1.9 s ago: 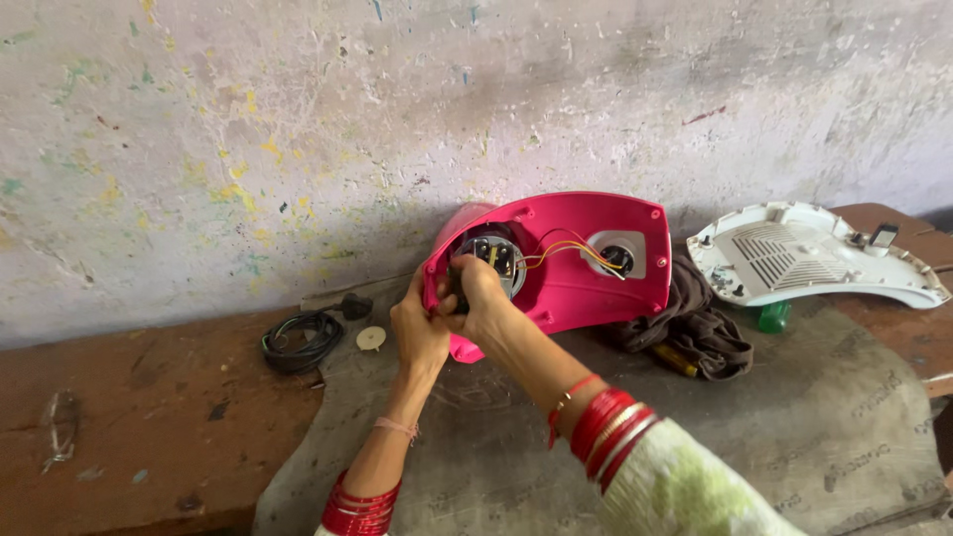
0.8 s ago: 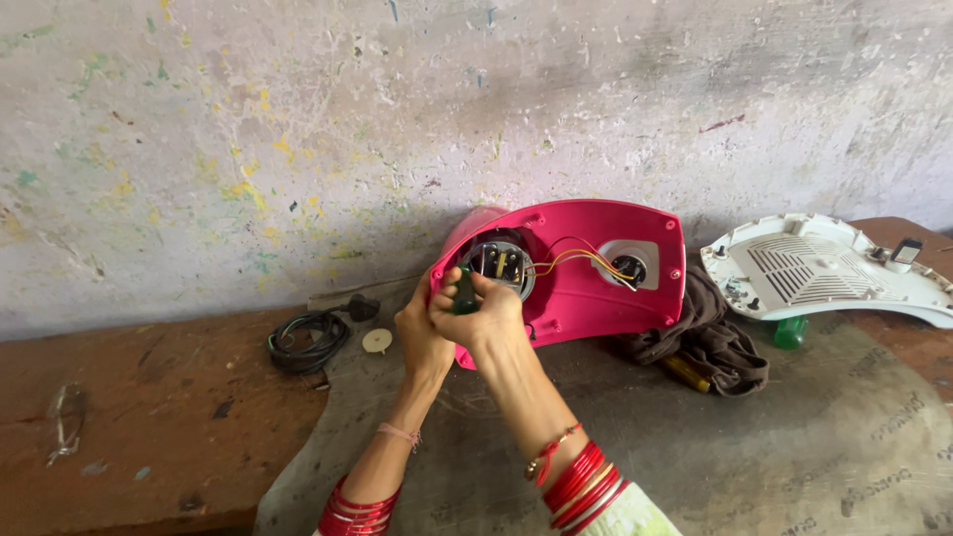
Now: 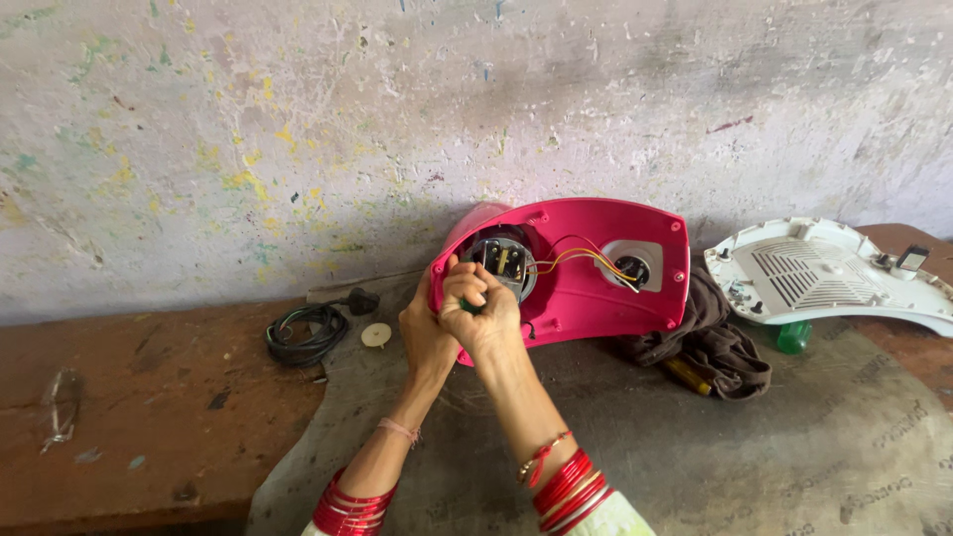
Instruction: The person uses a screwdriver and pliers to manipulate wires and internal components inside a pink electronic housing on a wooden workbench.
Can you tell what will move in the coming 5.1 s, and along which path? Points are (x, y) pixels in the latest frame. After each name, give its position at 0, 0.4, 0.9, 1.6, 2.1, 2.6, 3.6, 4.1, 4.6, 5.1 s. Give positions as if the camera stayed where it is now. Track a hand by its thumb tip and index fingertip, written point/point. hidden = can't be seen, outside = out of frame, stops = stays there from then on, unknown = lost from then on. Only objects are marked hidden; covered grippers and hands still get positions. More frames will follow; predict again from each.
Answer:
green-handled screwdriver: (472, 295) (479, 274) (482, 268) (468, 297) (467, 296) (473, 290) (476, 275) hidden hidden hidden
left hand: (464, 291)/(447, 263) (453, 294)/(441, 260) (444, 311)/(438, 262) (447, 300)/(443, 263) (450, 291)/(441, 264) (457, 288)/(438, 262) (457, 297)/(446, 267) (452, 307)/(443, 265) stops
right hand: (474, 265)/(460, 259) (477, 259)/(478, 267) (475, 256)/(482, 267) (464, 270)/(455, 283) (470, 277)/(456, 274) (471, 263)/(463, 267) (466, 261)/(462, 265) (480, 252)/(487, 262) (480, 251)/(488, 259) (478, 253)/(481, 264)

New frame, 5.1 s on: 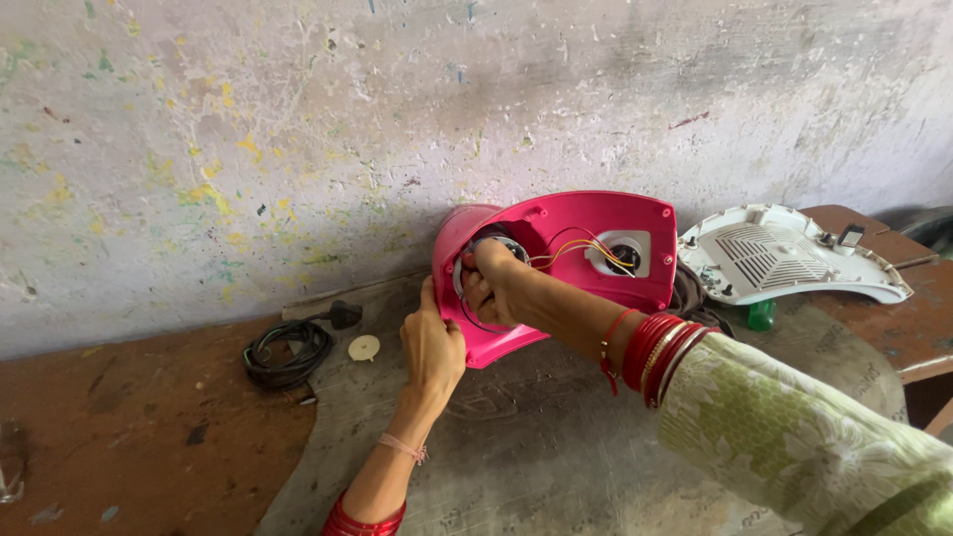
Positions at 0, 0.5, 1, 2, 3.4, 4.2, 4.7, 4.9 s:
green-handled screwdriver: hidden (456, 306) (507, 348) (559, 334) (567, 357) stops
left hand: (446, 316)/(433, 275) (443, 304)/(433, 273) (441, 317)/(432, 273) (416, 272)/(426, 241) (457, 309)/(426, 253) (418, 244)/(454, 238) stops
right hand: (468, 257)/(475, 267) (450, 274)/(447, 291) (515, 348)/(506, 357) (579, 350)/(576, 324) (583, 354)/(587, 340) (609, 188)/(607, 198) (478, 327)/(478, 317) (488, 340)/(495, 330)

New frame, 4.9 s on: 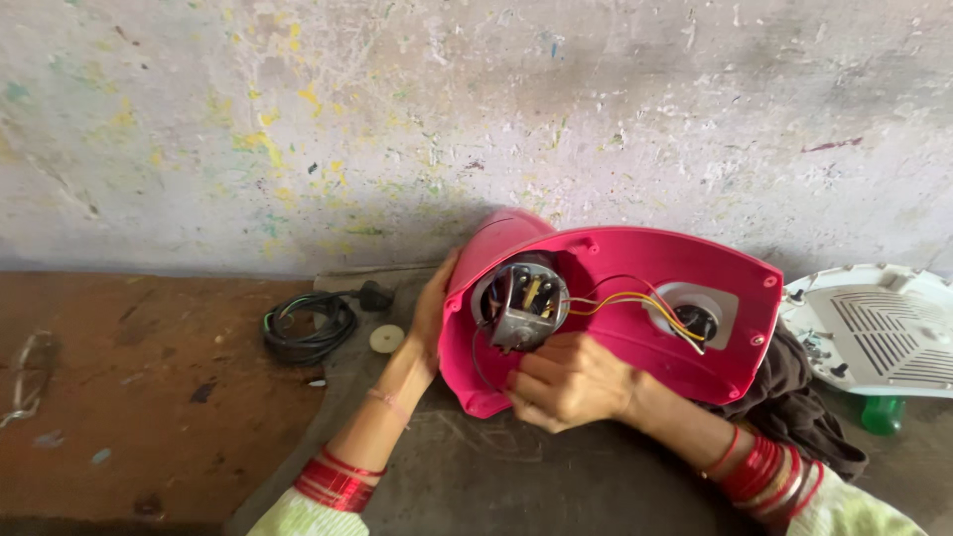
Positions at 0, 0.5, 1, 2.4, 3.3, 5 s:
pink appliance housing with motor and wires: (606, 314) (609, 316) (614, 307) (614, 307) (604, 313) (583, 313)
left hand: (460, 251)/(501, 249) (440, 239)/(441, 222) (569, 406)/(538, 384) (576, 323)/(574, 312) (691, 333)/(701, 325) (699, 315)/(697, 298)
right hand: (517, 389)/(528, 380) (558, 380)/(551, 371) (608, 334)/(594, 330) (604, 301)/(589, 309) (652, 319)/(660, 268) (641, 326)/(614, 314)

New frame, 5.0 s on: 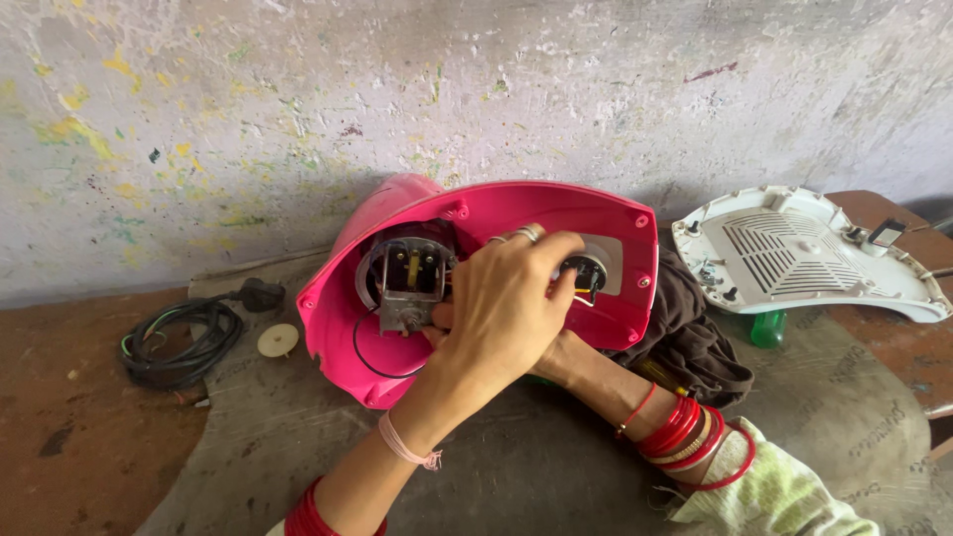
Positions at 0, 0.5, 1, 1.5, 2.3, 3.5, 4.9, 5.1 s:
pink appliance housing with motor and wires: (476, 280) (484, 280) (480, 281) (485, 289) (481, 285) (498, 284) (477, 283) (479, 279)
left hand: (572, 268)/(570, 250) (578, 262)/(584, 264) (582, 251)/(586, 254) (565, 224)/(531, 237) (585, 306)/(586, 301) (596, 358)/(571, 392) (573, 266)/(580, 284) (570, 274)/(572, 297)
right hand: (538, 285)/(508, 277) (452, 312)/(451, 306) (447, 337)/(455, 320) (459, 356)/(456, 331) (652, 242)/(637, 245) (619, 240)/(634, 241) (605, 284)/(596, 252) (609, 285)/(601, 265)

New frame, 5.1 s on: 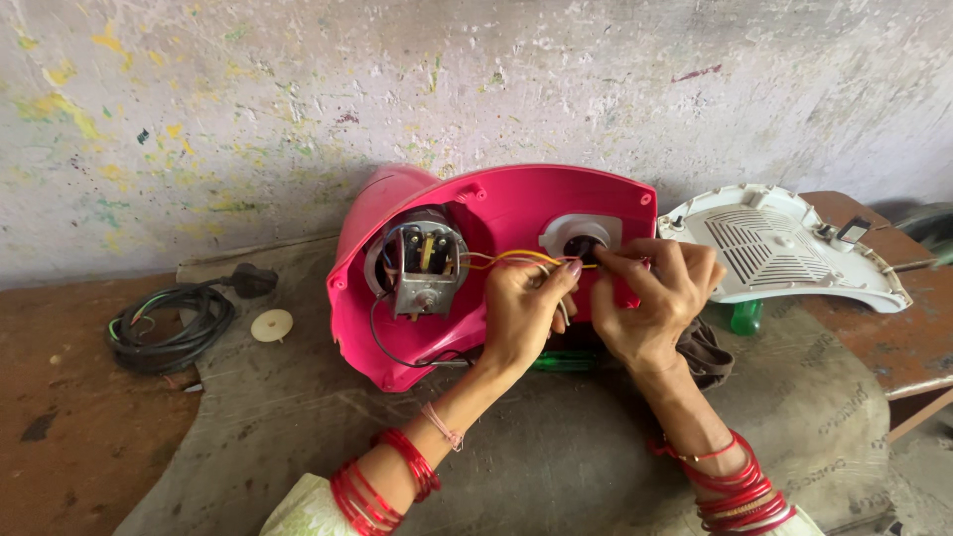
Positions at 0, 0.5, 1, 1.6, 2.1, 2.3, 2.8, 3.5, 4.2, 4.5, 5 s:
left hand: (574, 265)/(574, 288) (570, 284)/(563, 254) (592, 305)/(594, 261) (583, 291)/(584, 274) (564, 258)/(565, 287) (563, 259)/(567, 280) (565, 276)/(566, 288) (590, 271)/(591, 223) (592, 273)/(591, 232) stops
right hand: (612, 276)/(605, 256) (629, 268)/(608, 254) (628, 269)/(603, 247) (598, 274)/(604, 248) (595, 265)/(610, 260) stops

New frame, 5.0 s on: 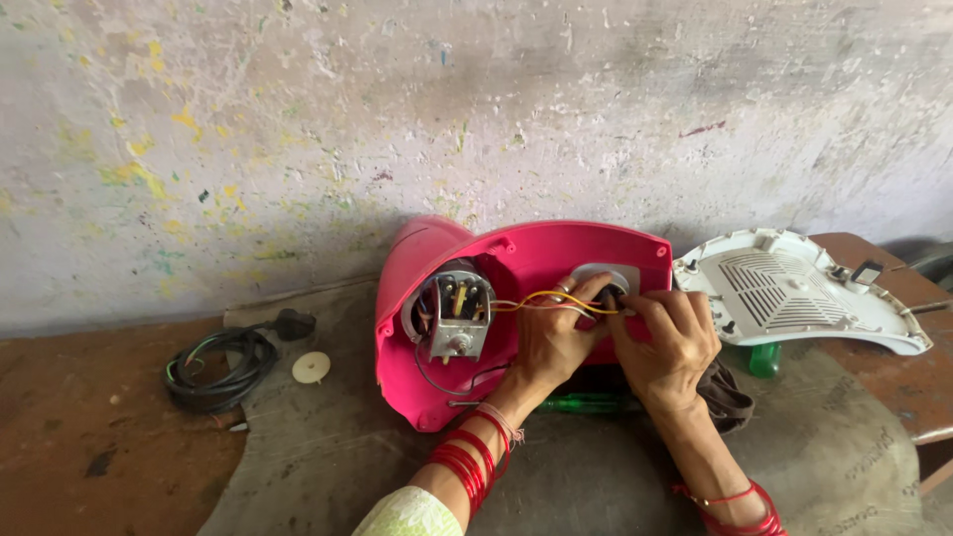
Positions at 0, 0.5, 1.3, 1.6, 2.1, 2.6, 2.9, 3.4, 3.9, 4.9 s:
left hand: (611, 307)/(609, 272) (610, 309)/(611, 272) (613, 308)/(611, 269) (615, 314)/(614, 269) (615, 310)/(619, 270) (615, 307)/(615, 270) (617, 312)/(617, 271) (613, 310)/(610, 270) (617, 310)/(614, 270) (596, 302)/(596, 301)
right hand: (616, 300)/(630, 297) (617, 300)/(625, 305) (619, 297)/(630, 298) (621, 297)/(637, 292) (620, 294)/(632, 302) (621, 301)/(629, 307) (623, 299)/(631, 305) (615, 299)/(627, 305) (620, 301)/(628, 315) (670, 299)/(661, 292)

